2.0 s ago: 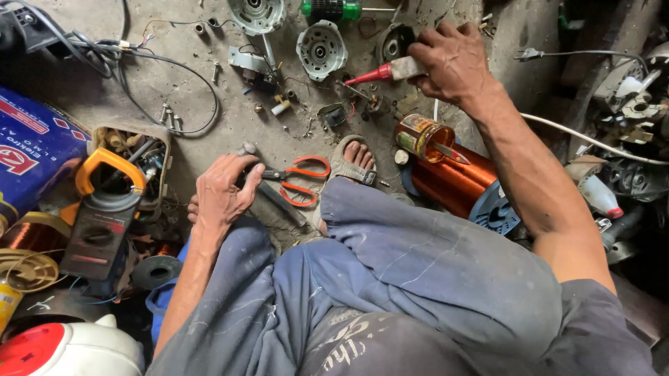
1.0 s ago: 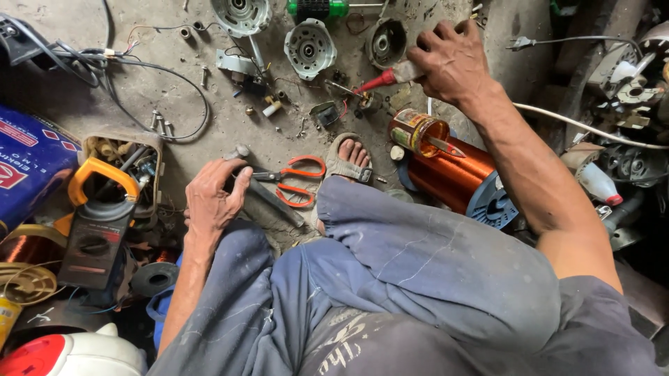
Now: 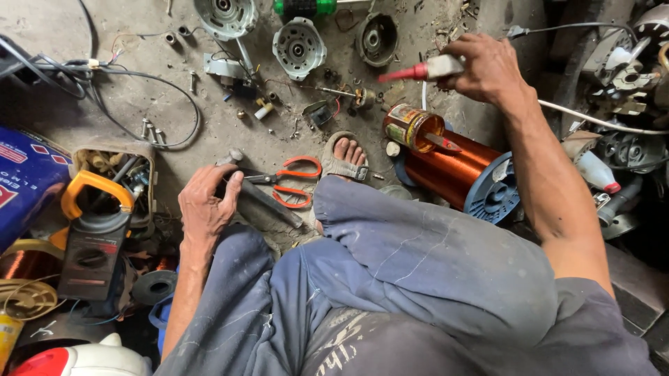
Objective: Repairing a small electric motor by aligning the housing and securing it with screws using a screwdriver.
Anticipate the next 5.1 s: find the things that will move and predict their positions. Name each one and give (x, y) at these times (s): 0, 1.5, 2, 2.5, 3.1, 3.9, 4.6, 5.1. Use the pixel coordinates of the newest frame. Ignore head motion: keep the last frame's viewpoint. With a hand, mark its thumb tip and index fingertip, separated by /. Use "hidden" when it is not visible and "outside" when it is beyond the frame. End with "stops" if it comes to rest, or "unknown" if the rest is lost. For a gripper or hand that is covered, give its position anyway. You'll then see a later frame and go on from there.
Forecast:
oil bottle with red nozzle: (439, 67) outside stops
silver front motor housing: (225, 13) (213, 1) (235, 105) (219, 137) (206, 141) (213, 149) (203, 154) (200, 155)
motor rotor with steel shaft: (363, 98) (363, 98) (363, 98) (358, 97) (296, 159) (259, 174) (258, 176) (261, 180)
left hand: (240, 174)/(234, 170) (223, 166)/(219, 158) (182, 128)/(249, 99) (169, 144)/(237, 116) (153, 143)/(225, 121) (187, 147)/(235, 139) (190, 154)/(224, 148) (190, 159)/(218, 138)
right hand: (444, 87)/(445, 58) outside (280, 73)/(266, 57) (371, 113)/(373, 90) (313, 160)/(306, 133) (272, 177)/(268, 138) (273, 179)/(270, 143) (282, 171)/(268, 163)

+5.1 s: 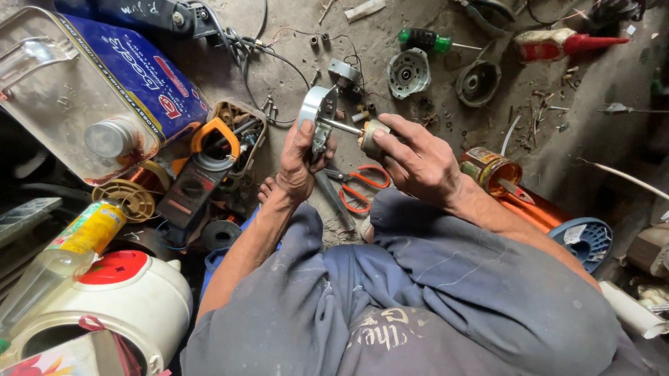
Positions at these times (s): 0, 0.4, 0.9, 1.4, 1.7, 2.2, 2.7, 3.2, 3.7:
silver front motor housing: (317, 118) (316, 120) (312, 121) (310, 126) (310, 125) (338, 134) (317, 129) stops
motor rotor with steel shaft: (373, 137) (386, 137) (387, 134) (393, 134) (393, 134) (374, 134) (350, 128) (368, 127) (372, 126)
left hand: (307, 120)/(329, 114) (313, 127)/(327, 108) (301, 125)/(327, 125) (301, 130)/(332, 123) (304, 133)/(329, 122) (342, 151)/(347, 119) (305, 138)/(325, 121) (317, 135)/(311, 114) (309, 135)/(321, 132)
right hand: (380, 146)/(375, 133) (368, 151)/(380, 119) (367, 152)/(373, 122) (361, 157)/(372, 122) (358, 157)/(368, 121) (347, 161)/(355, 125) (355, 148)/(361, 130) (334, 148)/(338, 115) (334, 148)/(337, 115)

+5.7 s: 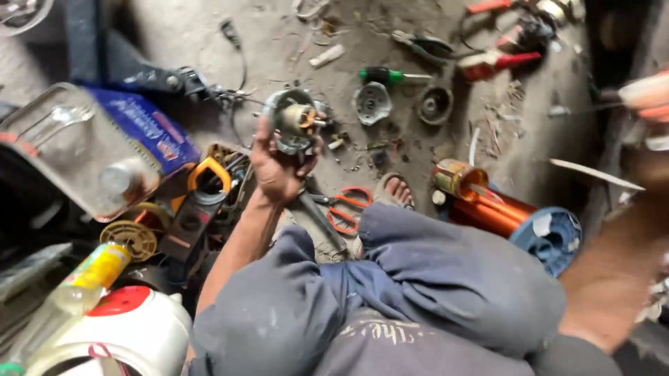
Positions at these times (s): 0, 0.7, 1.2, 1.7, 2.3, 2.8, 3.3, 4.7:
silver front motor housing: (284, 117) (285, 131) (296, 131) (293, 132) (281, 130) (288, 135) (288, 136) (290, 145)
motor rotor with steel shaft: (300, 118) (301, 134) (308, 133) (314, 135) (320, 136) hidden hidden hidden
copper-wound stator with colored wires: hidden (341, 121) (329, 126) (313, 131) (303, 132) (308, 134) (308, 136) (311, 145)
left hand: (253, 117)/(301, 110) (274, 139)/(290, 112) (289, 142)/(295, 107) (271, 137)/(306, 116) (260, 130)/(297, 114) (279, 138)/(302, 122) (288, 142)/(298, 117) (295, 160)/(291, 115)

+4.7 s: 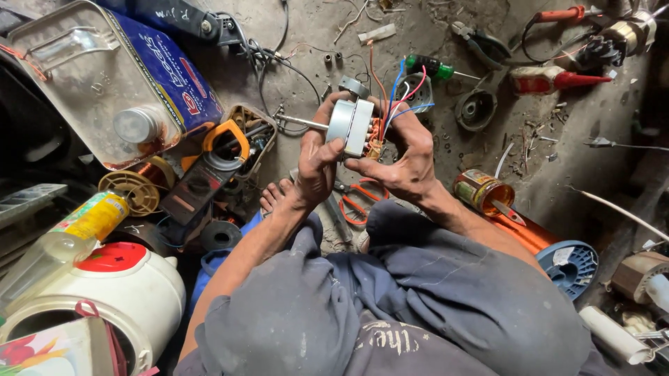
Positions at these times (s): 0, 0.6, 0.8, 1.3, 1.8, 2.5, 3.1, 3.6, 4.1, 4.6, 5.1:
silver front motor housing: (340, 123) (342, 115) (316, 118) (317, 134) (311, 126) (338, 138) (340, 118) (336, 117) (329, 112) (325, 113) (312, 112)
motor rotor with steel shaft: hidden hidden (346, 131) (342, 136) (337, 138) (353, 162) (335, 146) (330, 144) (332, 140) (332, 141) (329, 137)
copper-wound stator with colored wires: (362, 128) (360, 118) (340, 130) (340, 137) (337, 138) (351, 162) (334, 145) (328, 145) (330, 141) (330, 141) (325, 137)
silver vented rear motor cover: (415, 92) (415, 92) (415, 92) (415, 92) (415, 92) (415, 92) (410, 92) (419, 90) (401, 108) (413, 102) (418, 123)
left hand: (344, 143)/(346, 89) (326, 122)/(352, 97) (293, 107)/(344, 103) (304, 112)/(350, 125) (303, 99)/(342, 116) (329, 125)/(360, 134) (300, 113)/(350, 119) (289, 112)/(342, 118) (288, 113)/(339, 116) (288, 116)/(339, 117) (282, 116)/(319, 123)
right hand: (348, 164)/(371, 102) (345, 153)/(370, 98) (345, 173)/(360, 93) (343, 171)/(348, 101) (347, 169)/(351, 104) (371, 118)/(367, 113) (429, 95)/(439, 93) (419, 107)/(423, 113) (391, 124)/(412, 81) (396, 118)/(428, 80) (408, 133)/(434, 104)

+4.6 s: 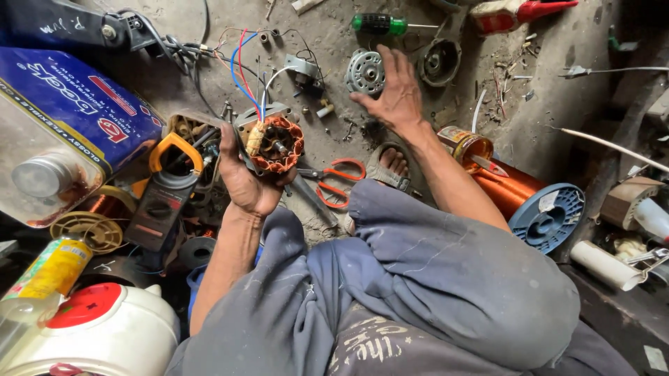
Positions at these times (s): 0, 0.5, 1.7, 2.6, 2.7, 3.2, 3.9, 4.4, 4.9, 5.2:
silver front motor housing: (261, 115) (248, 116) (253, 122) (237, 124) (239, 123) (235, 124) (246, 125) stops
copper-wound stator with colored wires: (274, 144) (270, 140) (268, 149) (264, 148) (263, 146) (263, 144) (259, 150) (255, 149) (261, 156) (259, 158)
silver vented rear motor cover: (367, 73) (368, 102) (284, 149) (308, 147) (302, 140) (306, 139) (278, 148) (273, 151) (275, 162) (276, 161)
left hand: (219, 128)/(279, 115) (214, 128)/(260, 126) (237, 133)/(268, 115) (208, 128)/(260, 124) (212, 130)/(260, 127) (209, 132)/(255, 130) (227, 131)/(264, 124) (228, 136)/(258, 119) (236, 143)/(258, 126) (233, 139)/(261, 122)
right hand: (351, 95)/(378, 46) (362, 114)/(379, 80) (292, 183)/(294, 114) (323, 194)/(316, 117) (311, 177)/(322, 112) (309, 160)/(325, 125) (288, 180)/(283, 116) (285, 178)/(277, 119) (287, 182)/(277, 132) (286, 183)/(278, 133)

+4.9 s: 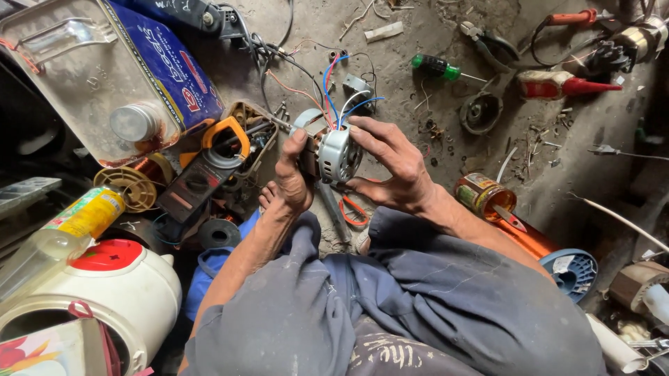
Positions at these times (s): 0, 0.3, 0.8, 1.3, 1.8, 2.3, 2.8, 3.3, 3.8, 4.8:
silver front motor housing: (305, 121) (306, 123) (305, 123) (306, 119) (303, 122) (301, 124) (303, 123) (316, 134) (315, 130) (321, 132)
copper-wound stator with colored wires: (311, 153) (312, 153) (311, 154) (312, 150) (311, 152) (309, 153) (309, 152) (317, 145) (324, 137) (330, 129)
left hand: (295, 135)/(315, 126) (297, 130)/(321, 121) (297, 128)/(319, 125) (298, 128)/(320, 127) (298, 131)/(317, 129) (296, 131)/(314, 130) (297, 128)/(315, 129) (298, 127)/(332, 127) (307, 130)/(332, 115) (335, 143)/(326, 120)
right hand: (341, 177)/(351, 129) (340, 178)/(351, 130) (339, 177)/(347, 133) (337, 175)/(350, 126) (336, 175)/(347, 127) (335, 174)/(345, 129) (333, 177)/(345, 129) (359, 163)/(344, 121) (350, 155)/(359, 119) (355, 145)/(358, 116)

